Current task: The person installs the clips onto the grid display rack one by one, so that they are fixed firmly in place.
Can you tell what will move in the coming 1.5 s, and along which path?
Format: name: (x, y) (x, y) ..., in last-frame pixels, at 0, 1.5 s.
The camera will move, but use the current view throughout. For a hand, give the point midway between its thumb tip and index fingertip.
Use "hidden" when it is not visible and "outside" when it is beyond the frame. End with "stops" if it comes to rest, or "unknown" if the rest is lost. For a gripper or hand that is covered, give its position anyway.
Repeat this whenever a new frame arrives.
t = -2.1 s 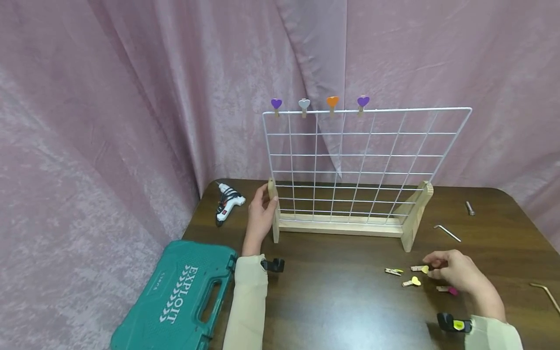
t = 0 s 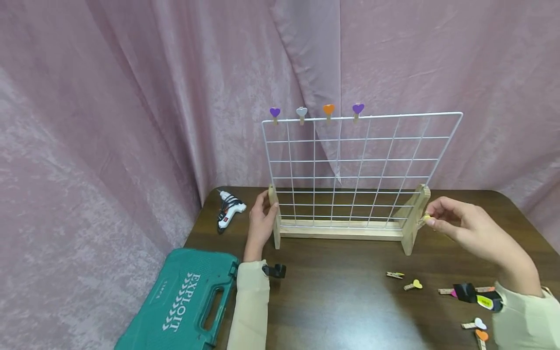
pale yellow heart clip: (423, 221) (389, 108)
right hand: (423, 220) (388, 107)

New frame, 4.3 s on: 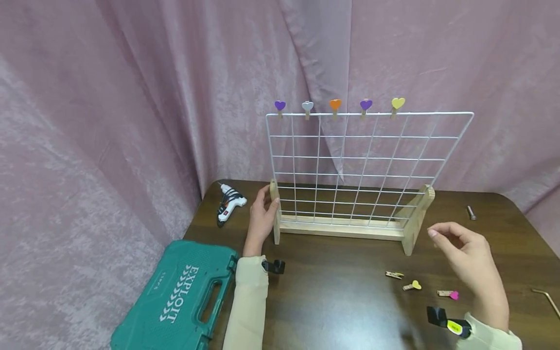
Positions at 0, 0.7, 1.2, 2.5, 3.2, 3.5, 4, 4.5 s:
neon yellow heart clip: (395, 275) (395, 275) (393, 277) (394, 249) (409, 230) (423, 204) (437, 152) (434, 117)
right hand: (426, 232) (401, 268) (396, 269) (387, 246) (400, 228) (415, 203) (429, 153) (428, 117)

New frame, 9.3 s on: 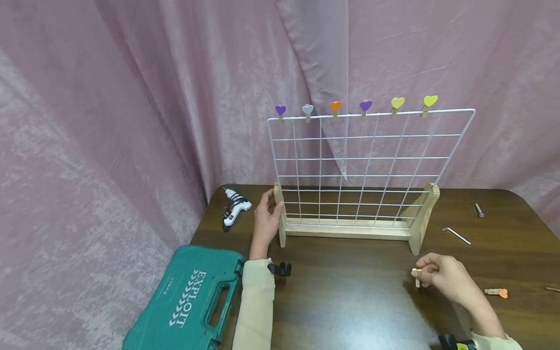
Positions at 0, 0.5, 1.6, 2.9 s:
pale yellow heart clip: (417, 277) (431, 246) (468, 137) (461, 102)
right hand: (409, 270) (424, 242) (468, 133) (453, 100)

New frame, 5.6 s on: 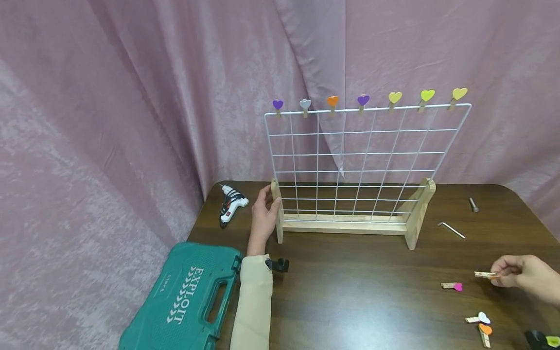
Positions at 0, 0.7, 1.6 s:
orange heart clip: (487, 275) (447, 238) (332, 176)
right hand: (489, 278) (445, 239) (330, 174)

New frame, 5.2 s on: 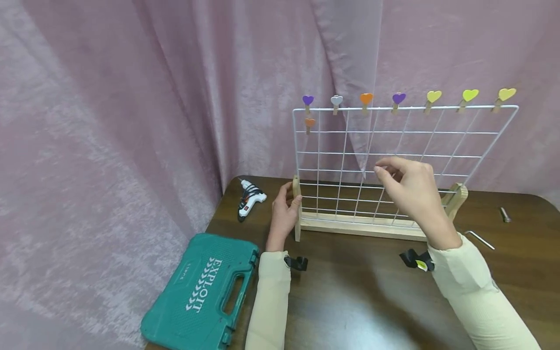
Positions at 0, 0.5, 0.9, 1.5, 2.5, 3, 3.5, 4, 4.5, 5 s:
pink heart clip: hidden hidden (480, 299) (480, 297) (470, 293) (454, 277) (425, 249) (377, 211) (349, 160) (335, 129)
right hand: (373, 168) (424, 204) (465, 242) (473, 286) (474, 298) (455, 277) (423, 247) (375, 208) (346, 158) (334, 127)

